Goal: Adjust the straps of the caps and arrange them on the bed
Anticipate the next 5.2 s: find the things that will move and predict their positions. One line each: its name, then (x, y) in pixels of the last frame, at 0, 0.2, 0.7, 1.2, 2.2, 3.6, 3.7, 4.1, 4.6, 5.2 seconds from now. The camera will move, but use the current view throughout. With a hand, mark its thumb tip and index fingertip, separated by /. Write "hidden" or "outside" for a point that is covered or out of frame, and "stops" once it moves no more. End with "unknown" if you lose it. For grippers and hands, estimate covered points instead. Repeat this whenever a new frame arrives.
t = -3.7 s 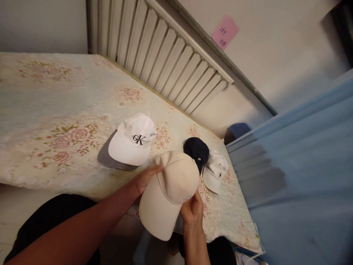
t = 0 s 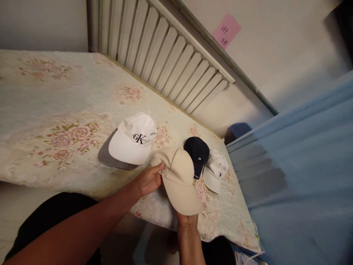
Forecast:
beige baseball cap: (178, 177) (178, 177) (178, 179) (180, 173) (183, 174) (186, 176) (186, 176) (188, 174) (186, 170) (185, 168)
left hand: (167, 163)/(173, 161) (168, 165)/(174, 163) (169, 167)/(178, 168) (165, 163)/(173, 160) (166, 165)/(173, 163) (167, 167)/(172, 164) (167, 168)/(173, 164) (166, 166)/(172, 163) (168, 167)/(170, 168) (169, 171)/(171, 169)
right hand: (192, 189)/(187, 187) (186, 188)/(183, 181) (166, 197)/(173, 185) (183, 192)/(178, 181) (183, 188)/(181, 176) (178, 183)/(176, 175) unknown

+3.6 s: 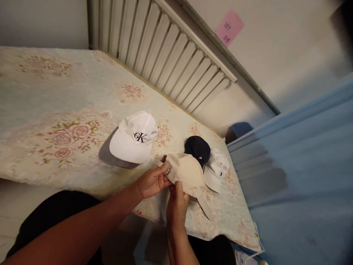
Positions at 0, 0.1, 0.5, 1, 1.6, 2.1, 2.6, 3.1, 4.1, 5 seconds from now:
beige baseball cap: (187, 175) (188, 175) (189, 173) (187, 169) (187, 167) (188, 167) (191, 175) (190, 176) (192, 176) (190, 172)
left hand: (168, 166)/(174, 164) (168, 167)/(174, 163) (167, 165)/(173, 162) (169, 166)/(172, 167) (170, 170)/(172, 168) (171, 171)/(174, 168) (162, 158)/(169, 162) (162, 159)/(166, 157) (167, 164)/(171, 162) (168, 174)/(178, 165)

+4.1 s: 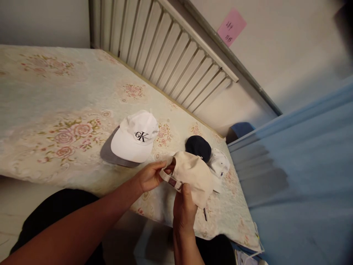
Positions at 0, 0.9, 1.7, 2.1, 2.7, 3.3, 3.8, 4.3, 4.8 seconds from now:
beige baseball cap: (192, 175) (191, 171) (183, 166) (184, 165) (191, 155) (175, 163) (180, 173) (181, 162) (179, 135)
left hand: (167, 163)/(172, 161) (169, 173)/(179, 164) (166, 161)/(166, 160) (165, 160)/(166, 158) (158, 149)/(168, 152) (168, 162)/(172, 157) (165, 161)/(172, 164) (163, 154)/(170, 154) (161, 159)/(162, 161)
right hand: (187, 182)/(194, 168) (186, 174)/(190, 167) (197, 193)/(198, 191) (194, 175)/(198, 178) (218, 181)/(217, 178) (191, 200)/(189, 196) (189, 202)/(185, 192) (189, 187)/(189, 180) (181, 152)/(184, 151)

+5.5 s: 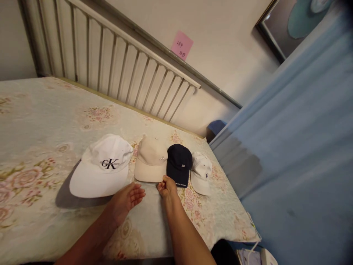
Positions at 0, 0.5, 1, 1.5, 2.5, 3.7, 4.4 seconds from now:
beige baseball cap: (152, 158) (152, 158) (154, 158) (153, 158) (153, 159) (157, 159) (161, 136)
left hand: (137, 185)/(140, 186) (139, 185)/(138, 181) (143, 184)/(140, 178) (144, 184)/(140, 178) (144, 185)/(139, 179) (149, 181)/(149, 179) (151, 151)/(150, 146)
right hand: (162, 176)/(165, 176) (163, 178)/(165, 174) (162, 176)/(164, 172) (162, 175)/(163, 173) (164, 179)/(165, 177) (177, 215)/(171, 214) (176, 216)/(172, 216)

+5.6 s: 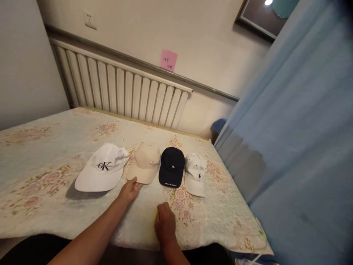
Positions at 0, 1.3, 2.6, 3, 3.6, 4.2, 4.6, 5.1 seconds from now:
white cap with CK logo: (103, 168) (103, 168) hidden (108, 162) (129, 175) (150, 213) (149, 223) (146, 235)
left hand: (138, 178)/(135, 171) (127, 189)/(127, 188) unknown
right hand: (163, 212)/(158, 213) (163, 213)/(157, 214) (163, 212)/(158, 213) (163, 212)/(158, 213) (163, 209)/(159, 207) (170, 209)/(167, 203) (169, 217)/(167, 209) (174, 220)/(173, 207)

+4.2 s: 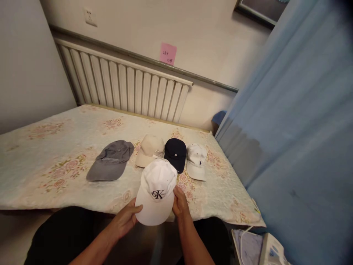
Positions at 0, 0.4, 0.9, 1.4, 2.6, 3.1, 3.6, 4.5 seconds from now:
white cap with CK logo: (157, 191) (156, 198) (155, 207) (155, 213) (154, 211) (153, 214) (154, 198) (156, 201)
left hand: (144, 206)/(149, 193) (141, 193)/(149, 188) (142, 188)/(153, 188) (137, 186)/(151, 186) (137, 190)/(143, 182) (138, 191)/(144, 182) (138, 176)/(147, 166) (153, 191)/(152, 192)
right hand: (174, 188)/(171, 184) (173, 194)/(171, 188) (177, 195)/(177, 186) (182, 191)/(175, 187) (181, 195)/(176, 187) (179, 201)/(173, 184) (175, 195)/(173, 181) (176, 201)/(173, 196)

